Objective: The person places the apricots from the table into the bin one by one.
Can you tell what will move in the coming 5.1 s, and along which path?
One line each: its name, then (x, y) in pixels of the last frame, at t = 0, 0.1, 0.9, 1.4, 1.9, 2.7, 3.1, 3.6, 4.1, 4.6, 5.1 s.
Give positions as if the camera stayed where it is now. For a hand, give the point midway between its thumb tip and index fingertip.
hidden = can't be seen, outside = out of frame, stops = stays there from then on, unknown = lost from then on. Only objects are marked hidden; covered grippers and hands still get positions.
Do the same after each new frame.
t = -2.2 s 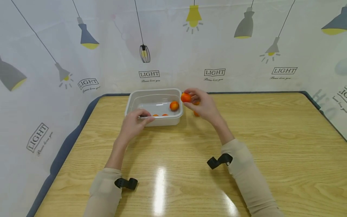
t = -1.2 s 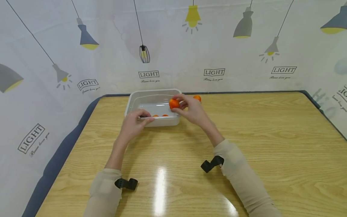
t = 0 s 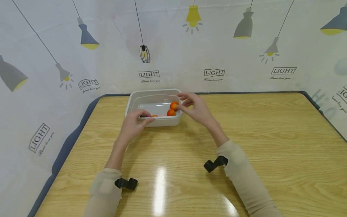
right hand: (178, 102) (180, 101) (186, 98) (189, 98) (192, 99) (195, 103) (195, 106) (195, 109) (196, 110) (196, 109) (195, 106)

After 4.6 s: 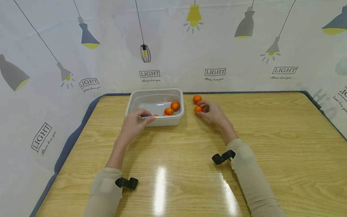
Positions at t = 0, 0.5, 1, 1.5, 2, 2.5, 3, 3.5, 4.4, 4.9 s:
orange apricot: (198, 110) (197, 105) (194, 102) (186, 102) (182, 103) (177, 105) (174, 106) (175, 115) stops
right hand: (197, 109) (195, 105) (192, 102) (185, 102) (181, 103) (177, 105) (174, 106) (174, 105) (185, 96) (192, 92)

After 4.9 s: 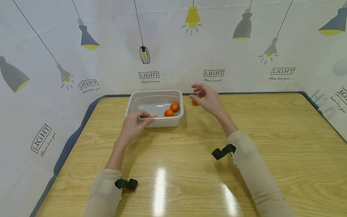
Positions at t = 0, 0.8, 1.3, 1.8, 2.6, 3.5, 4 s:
right hand: (191, 93) (195, 91) (194, 95) (194, 98) (194, 101) (194, 100) (191, 96)

